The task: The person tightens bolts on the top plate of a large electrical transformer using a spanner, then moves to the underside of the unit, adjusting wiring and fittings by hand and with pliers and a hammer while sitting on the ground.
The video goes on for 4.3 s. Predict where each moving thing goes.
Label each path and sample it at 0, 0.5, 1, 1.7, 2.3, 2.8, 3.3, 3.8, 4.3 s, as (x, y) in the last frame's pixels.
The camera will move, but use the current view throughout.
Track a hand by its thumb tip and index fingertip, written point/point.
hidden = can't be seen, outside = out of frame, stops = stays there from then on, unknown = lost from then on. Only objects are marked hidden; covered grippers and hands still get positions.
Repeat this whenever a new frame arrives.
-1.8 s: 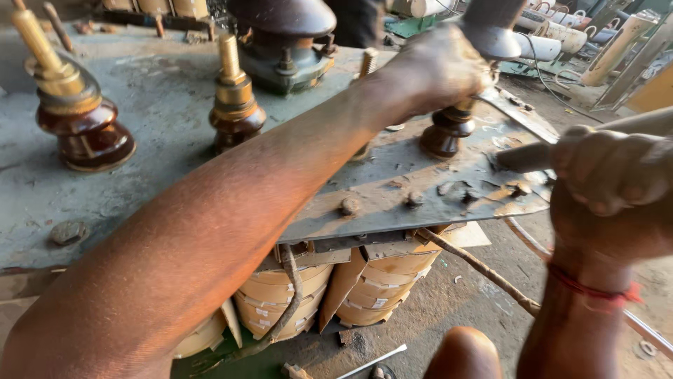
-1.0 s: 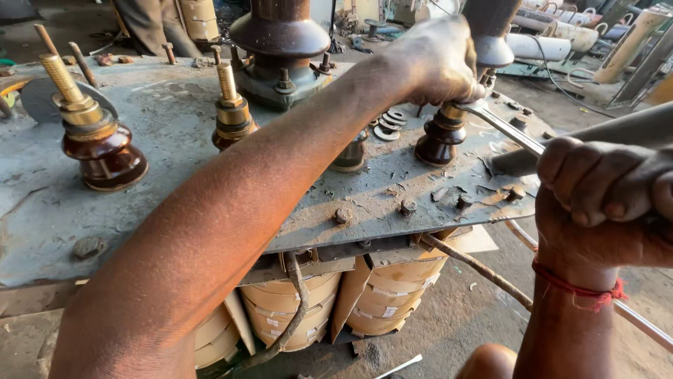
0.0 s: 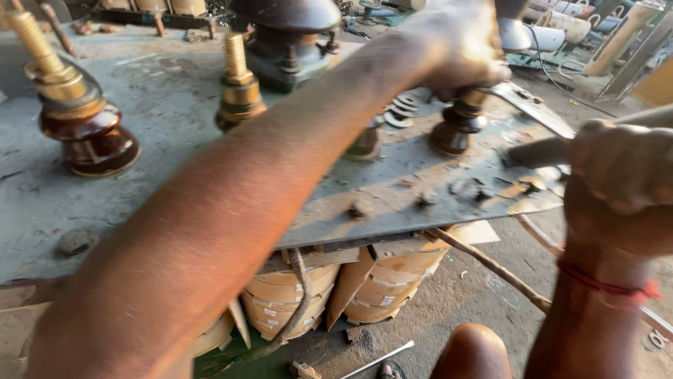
steel open-ended spanner: (534, 111) (481, 109) (524, 111) (482, 105) (529, 109) (473, 213) (395, 355) outside outside
paper-wrapped lead wire with forked end: (490, 264) (490, 264) (490, 264) (490, 264) (490, 264) (490, 264) (490, 264) (490, 264) (450, 323)
brass terminal nut: (474, 98) (480, 96) (485, 94) (484, 93) (484, 93) (546, 114) outside hidden hidden
left hand: (505, 75)/(495, 68) (495, 77)/(493, 72) (502, 74)/(489, 65) (492, 67)/(486, 70) (499, 63)/(490, 56) unknown
right hand: (656, 160)/(608, 186) (497, 191)/(486, 206) outside/(627, 201) (496, 160)/(478, 199) outside/(644, 194) (440, 149)/(443, 153) outside outside (400, 323)/(420, 310)

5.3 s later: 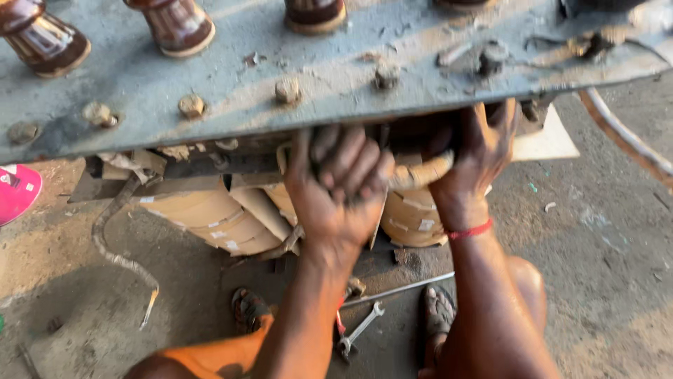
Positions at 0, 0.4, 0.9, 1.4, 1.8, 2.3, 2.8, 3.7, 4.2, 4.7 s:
paper-wrapped lead wire with forked end: (415, 175) (422, 187) (408, 187) (381, 151) (379, 138) (385, 150) (398, 208) (392, 178) (435, 180) (471, 85)
left hand: (307, 134)/(318, 174) (293, 169)/(334, 219) (312, 168)/(341, 176) (288, 121)/(293, 130) (286, 102)/(281, 102) (277, 118)/(293, 112) (282, 191)/(306, 231) (299, 209)/(326, 243) (493, 225)/(469, 261) (552, 76)/(517, 116)
right hand: (442, 120)/(458, 98) (443, 138)/(453, 105) (505, 156)/(508, 150) (446, 133)/(458, 129) (447, 132)/(457, 126) (443, 145)/(455, 119) (403, 200)/(380, 169) (413, 178)/(407, 146) (377, 162)/(372, 135) (416, 141)/(419, 112)

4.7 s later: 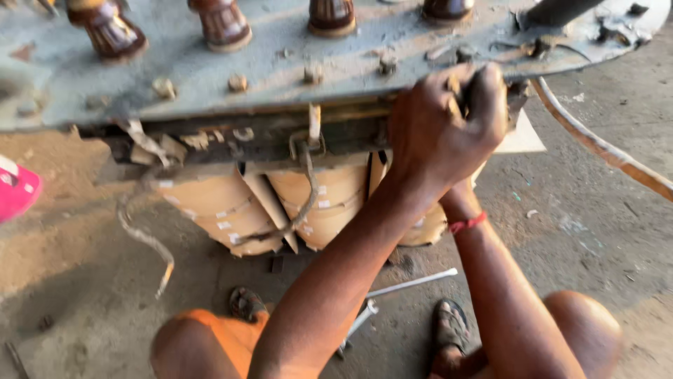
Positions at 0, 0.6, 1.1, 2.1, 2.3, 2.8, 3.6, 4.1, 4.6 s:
paper-wrapped lead wire with forked end: (456, 93) (446, 127) (468, 124) (425, 146) (386, 141) (380, 128) (351, 148) (367, 153) (363, 155)
left hand: (510, 76)/(489, 108) (446, 162)/(445, 143) (474, 172)/(464, 142) (434, 176)/(426, 146) (429, 171)/(413, 145) (351, 153)/(346, 133) (297, 148)/(295, 132) (332, 164)/(304, 139) (390, 157)/(386, 161)
right hand: (411, 142)/(414, 117) (415, 133)/(428, 123) (412, 104)/(425, 123) (399, 152)/(373, 129) (376, 148)/(367, 140) (392, 147)/(401, 119) (377, 172)/(386, 154) (381, 177)/(388, 170) (400, 184)/(394, 171)

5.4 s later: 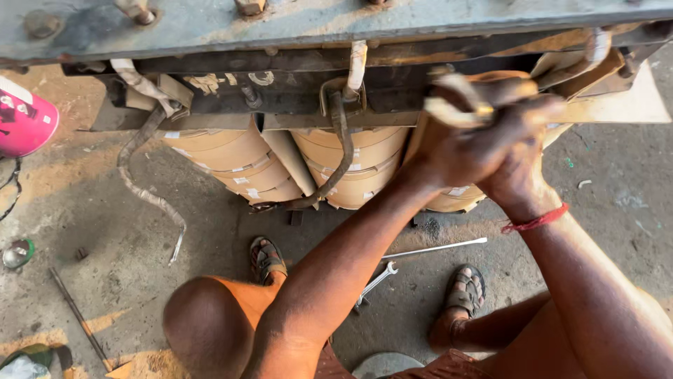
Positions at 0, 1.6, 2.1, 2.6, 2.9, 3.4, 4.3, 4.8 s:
red-handled pliers: (351, 287) (351, 287) (352, 290) (352, 294) (377, 309) (464, 362) (489, 289) (448, 200)
paper-wrapped lead wire with forked end: (489, 95) hidden hidden (446, 85) stops
right hand: (460, 134)/(470, 130) (405, 279)/(409, 276) (344, 300)/(351, 296) (357, 299)/(369, 299) (373, 300)/(383, 296) (488, 287)/(475, 274) (481, 299)/(452, 283) (487, 251)/(412, 187)

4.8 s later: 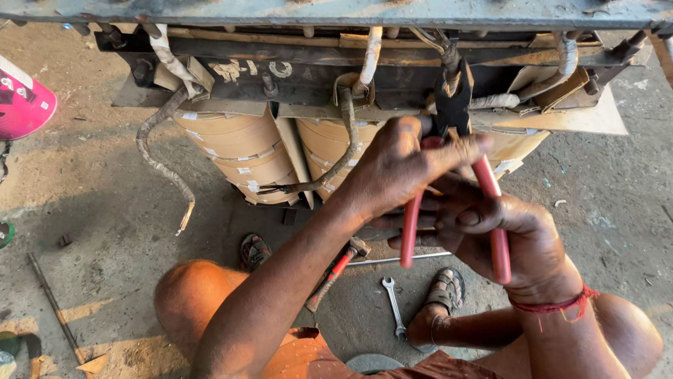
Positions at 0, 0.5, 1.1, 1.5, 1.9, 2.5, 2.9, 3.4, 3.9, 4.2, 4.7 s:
red-handled pliers: (454, 158) (453, 148) (472, 124) (458, 141) (431, 138) (442, 121) (432, 131) (399, 125) (388, 94) (374, 105) (378, 105)
paper-wrapped lead wire with forked end: (450, 68) (450, 64) (457, 77) (461, 85) (464, 92) (460, 77) (457, 68) (455, 58) (438, 68) (432, 69) (433, 69)
left hand: (481, 150)/(458, 170) (510, 115)/(492, 133) (506, 57)/(533, 59) (515, 103)/(504, 109) (464, 122)/(480, 100) (508, 92)/(508, 110) (493, 100)/(469, 107) (434, 80)/(426, 37) (383, 42)/(391, 10) (340, 14)/outside (353, 13)/(348, 5)
right hand: (479, 226)/(413, 173) (472, 207)/(413, 197) (458, 149)/(448, 152) (462, 159)/(445, 170) (420, 156)/(416, 153) (420, 125)/(408, 133) (413, 137)/(395, 127) (378, 133)/(371, 119) (356, 130)/(358, 117) (349, 134)/(349, 120) (351, 132)/(348, 118)

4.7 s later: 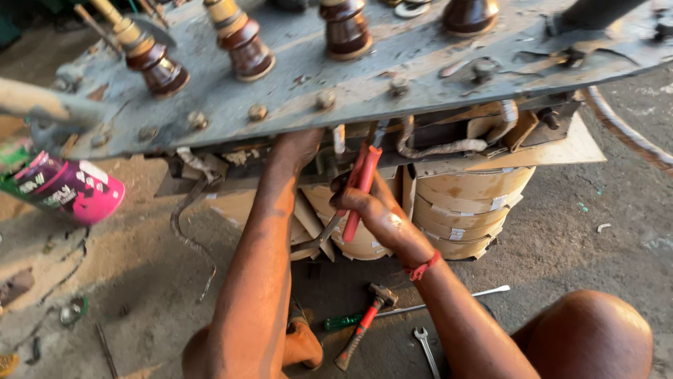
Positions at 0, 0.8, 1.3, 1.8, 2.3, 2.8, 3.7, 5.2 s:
red-handled pliers: (365, 171) (439, 215) (451, 324) (457, 214) (469, 147) (462, 286) (371, 327) hidden
flat metal washer: (411, 9) (411, 9) (411, 9) (411, 9) (411, 9) (411, 9) (411, 9) (337, 73)
left hand: (337, 99)/(335, 92) (349, 94)/(345, 87) (355, 88)/(353, 85) (354, 89)/(355, 87) (355, 96)/(359, 99) (305, 144)/(303, 152) (362, 108)/(364, 83) (329, 144)/(363, 132)
right hand: (344, 198)/(343, 184) (422, 242)/(429, 210) (462, 254)/(456, 227) (483, 227)/(495, 182) (474, 180)/(484, 139) (469, 318)/(471, 306) (396, 288)/(392, 282) (357, 65)/(356, 58)

